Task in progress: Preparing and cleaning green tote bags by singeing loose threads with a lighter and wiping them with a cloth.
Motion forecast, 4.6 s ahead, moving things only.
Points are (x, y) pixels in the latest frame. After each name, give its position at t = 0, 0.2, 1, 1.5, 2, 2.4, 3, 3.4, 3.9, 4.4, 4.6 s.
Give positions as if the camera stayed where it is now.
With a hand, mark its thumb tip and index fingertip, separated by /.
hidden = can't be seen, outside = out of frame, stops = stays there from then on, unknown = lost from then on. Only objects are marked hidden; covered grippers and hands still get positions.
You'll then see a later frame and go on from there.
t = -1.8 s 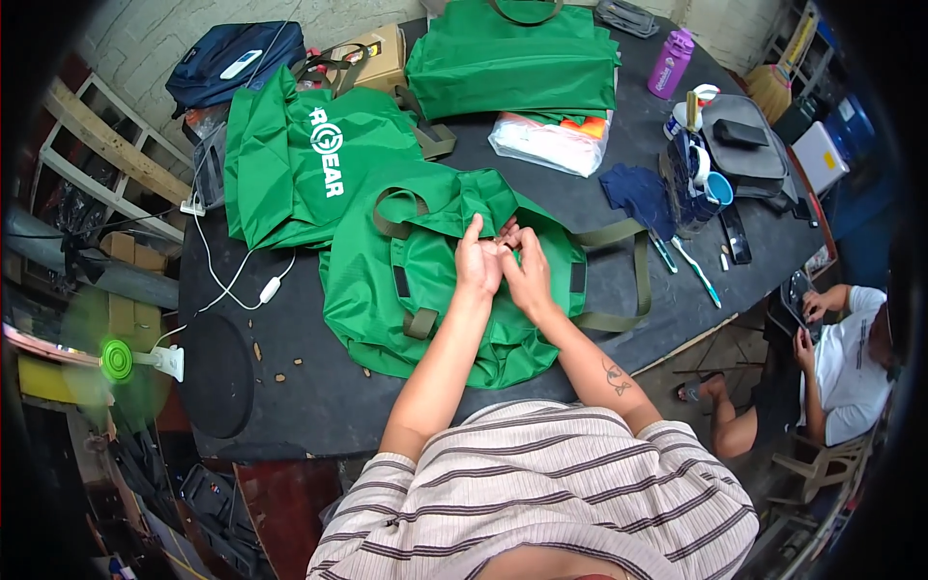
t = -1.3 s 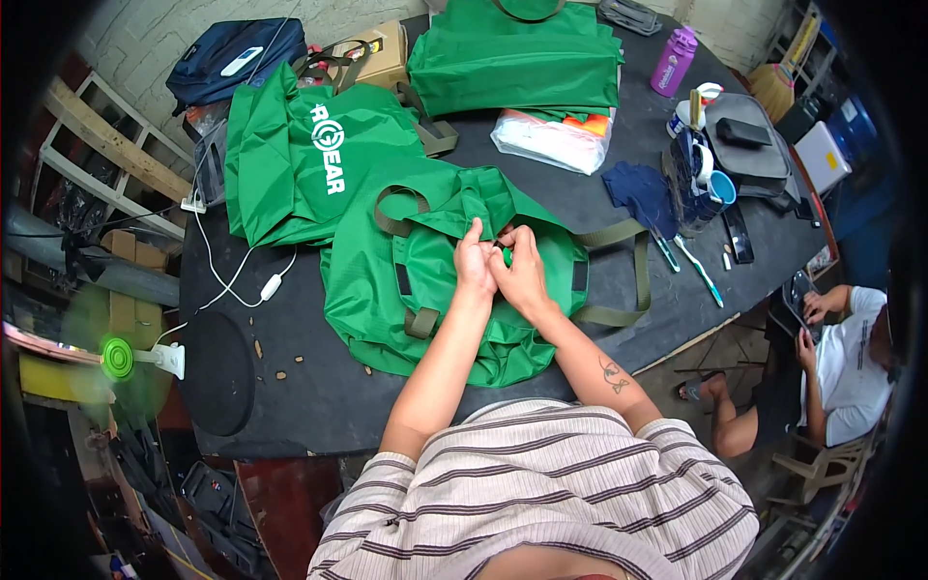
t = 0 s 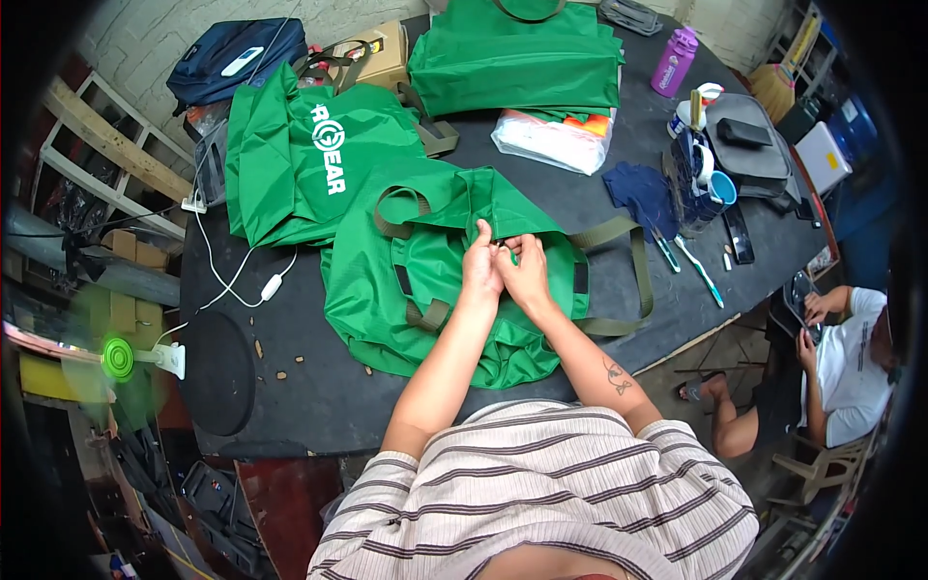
green tote bag with olive handles: (452, 273) (452, 274) (463, 253) (445, 226) (449, 230) (451, 229) (467, 241) stops
green lighter: hidden hidden (546, 264) (570, 248) (549, 276) (567, 284) (581, 322) (584, 313) (627, 310) (608, 315) (600, 305)
left hand: (479, 218)/(511, 222) (475, 219)/(510, 223) (462, 138)/(478, 134) (529, 227)/(535, 235) (521, 216)/(554, 231) (553, 226)/(575, 234) (592, 264)/(602, 264) (593, 270)/(602, 267) (595, 271)/(601, 267) (597, 276)/(602, 271) (589, 306)/(601, 286)
right hand: (498, 249)/(509, 244) (495, 251)/(507, 245) (526, 274)/(532, 260) (562, 256)/(574, 231) (536, 280)/(557, 265) (557, 286)/(575, 265) (581, 329)/(588, 312) (582, 325)/(589, 304) (613, 308)/(631, 297) (598, 313)/(616, 301) (598, 307)/(602, 306)

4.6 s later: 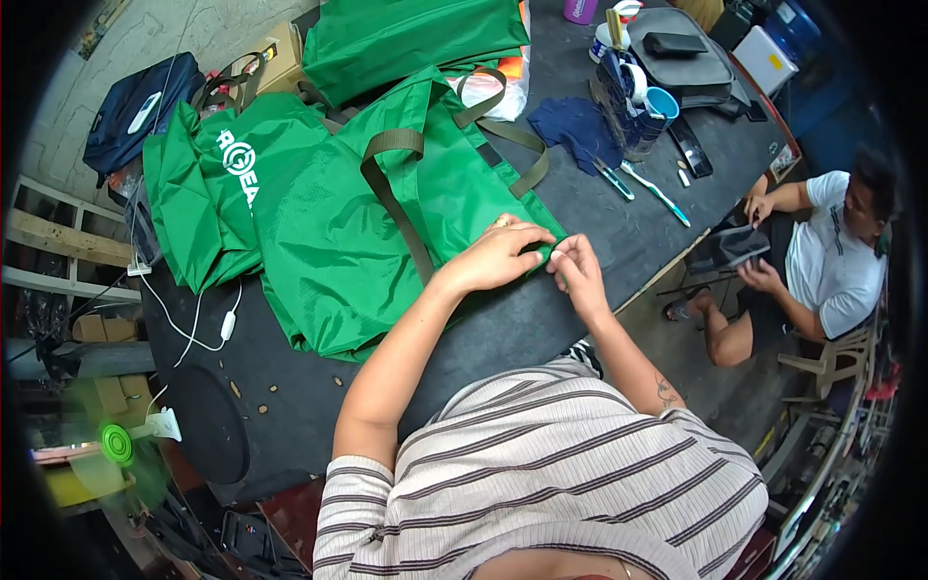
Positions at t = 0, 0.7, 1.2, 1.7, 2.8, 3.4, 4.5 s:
green tote bag with olive handles: (399, 220) (379, 216) (382, 213) (379, 215) (385, 213) stops
green lighter: (555, 255) (511, 227) (536, 233) (532, 230) (550, 246) (543, 240) (561, 224)
left hand: (542, 259)/(551, 234) (507, 202)/(503, 176) (516, 226)/(529, 190) (515, 223)/(525, 189) (530, 197)/(540, 211) (515, 194)/(536, 208) (500, 196)/(520, 191)
right hand: (553, 256)/(558, 254) (493, 226)/(497, 206) (520, 229)/(533, 207) (515, 225)/(535, 205) (534, 242)/(550, 233) (532, 237)/(546, 227) (548, 220)/(565, 214)

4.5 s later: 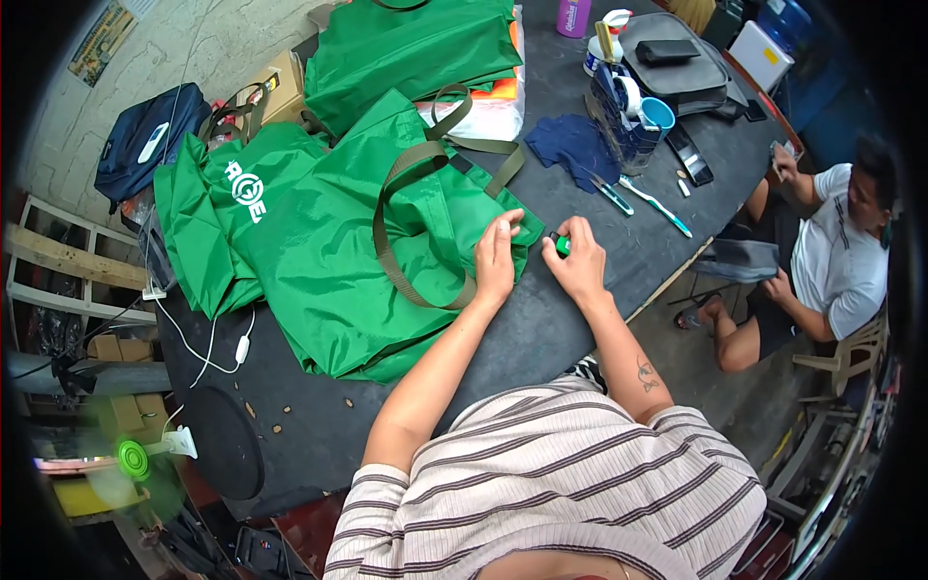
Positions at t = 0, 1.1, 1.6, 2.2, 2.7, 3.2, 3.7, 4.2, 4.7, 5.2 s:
green tote bag with olive handles: (392, 239) (365, 243) (358, 255) (367, 254) (402, 276) (408, 261) (390, 264) (406, 262) (406, 262) (394, 262)
green lighter: (561, 245) (594, 237) stops
dark blue cloth: (571, 149) (571, 149) (571, 149) (576, 141) (579, 135) (348, 312) (314, 259) (385, 328) (442, 286) (319, 233)
left hand: (499, 220)/(519, 213) (322, 244)/(309, 225) (280, 334)/(276, 334) (277, 378)/(250, 346) (292, 344)/(269, 331) (328, 354)/(307, 340) (334, 355)/(315, 344) stops
right hand: (548, 241)/(565, 234) (531, 214)/(542, 200) (420, 205)/(418, 189) (498, 121)/(469, 45) (580, 156)/(590, 149) (364, 362)/(342, 340) (300, 293)/(286, 263) (392, 373)/(363, 346) (438, 320)/(414, 287) (306, 250)/(295, 220)

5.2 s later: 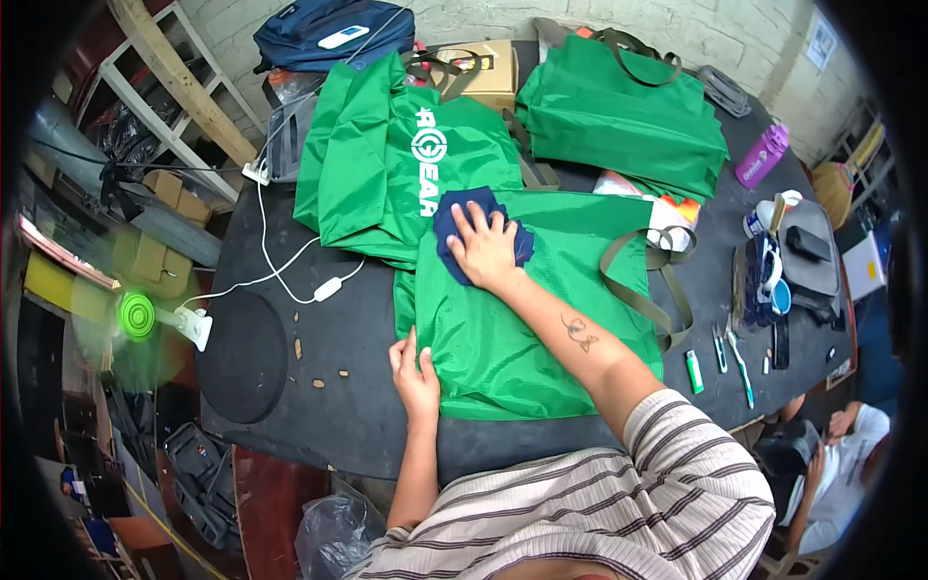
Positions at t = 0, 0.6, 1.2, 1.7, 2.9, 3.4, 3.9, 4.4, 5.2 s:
green tote bag with olive handles: (529, 302) (538, 304) (539, 298) (660, 191) (659, 175) (633, 208) (622, 97) outside (572, 299)
dark blue cloth: (481, 235) (510, 310) (720, 308) stops
left hand: (425, 351)/(413, 329) (422, 346)/(409, 328) (448, 207)/(457, 182) (519, 131)/(526, 117) (492, 78)/(502, 72) (454, 46)/(462, 32) outside unknown
right hand: (453, 240)/(458, 206) (495, 321)/(482, 300) (518, 405)/(511, 389) (734, 181)/(732, 178) (797, 75)/(784, 79) (777, 175)/(772, 167) (824, 64)/(802, 46) unknown

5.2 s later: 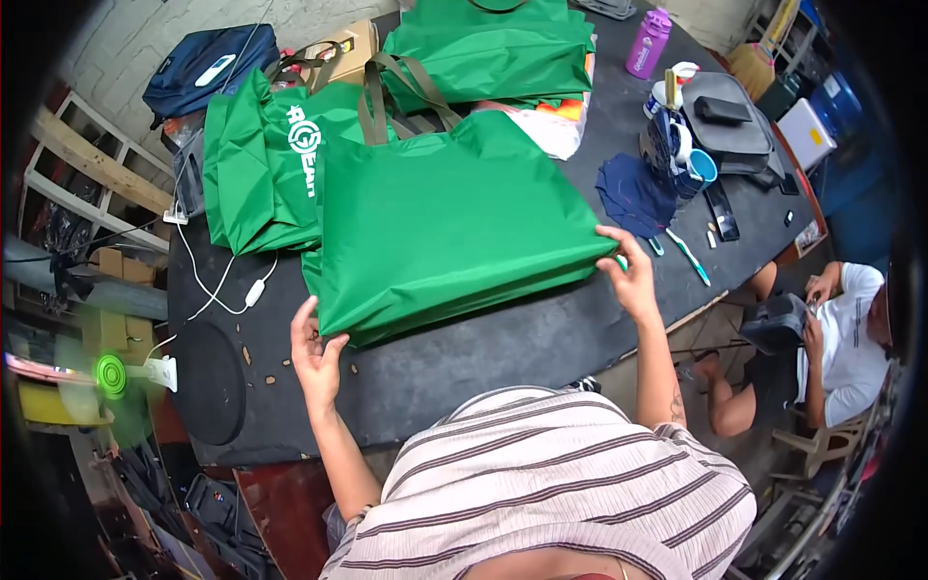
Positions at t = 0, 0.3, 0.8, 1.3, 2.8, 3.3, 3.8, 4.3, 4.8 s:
green tote bag with olive handles: (452, 225) (457, 231) (451, 236) (461, 239) (470, 270) (476, 254) (476, 257) (470, 225) (479, 233)
left hand: (345, 338)/(313, 299) (359, 345)/(347, 320) (356, 338)/(316, 309) (350, 346)/(341, 342) (370, 364)/(362, 358) (404, 369)/(386, 350) (401, 366)/(401, 345) (416, 374)/(436, 327) (430, 369)/(447, 317)
right hand: (603, 267)/(600, 232) (612, 262)/(610, 245) (612, 263)/(614, 243) (616, 271)/(614, 265) (640, 264)/(632, 260) (568, 215)/(571, 194) (408, 175)/(401, 154) (426, 95)/(426, 87) (421, 100)/(417, 88)

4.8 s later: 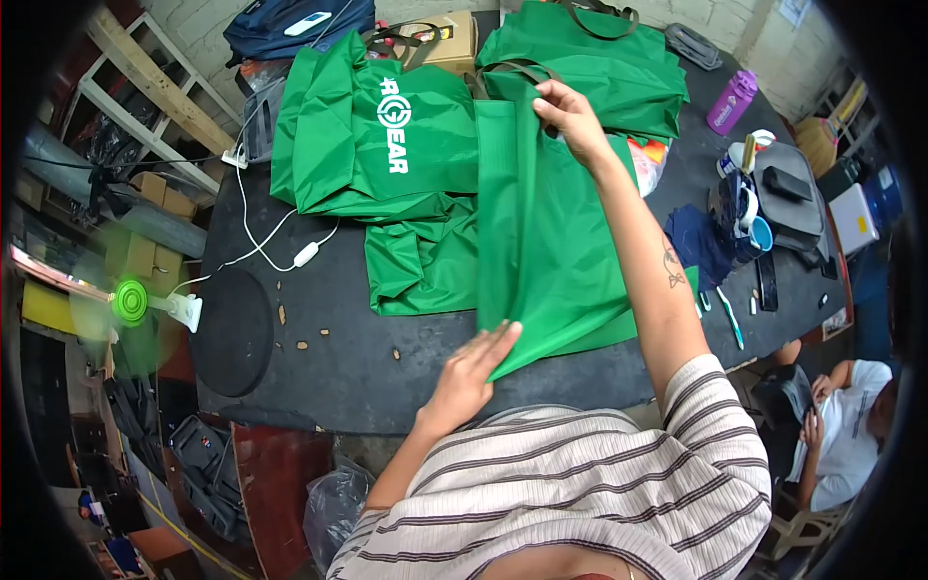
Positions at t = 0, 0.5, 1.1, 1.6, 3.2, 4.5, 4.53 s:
green tote bag with olive handles: (566, 249) (542, 259) (556, 268) (553, 273) stops
left hand: (480, 369)/(517, 322) (436, 346)/(431, 323) (449, 343)/(442, 337) (438, 321)/(430, 323) unknown
right hand: (534, 106)/(532, 93) (660, 304)/(657, 265) (664, 331)/(668, 312) (672, 315)/(669, 331) (659, 340)/(669, 333) (564, 180)/(563, 173) (564, 183)/(562, 174)

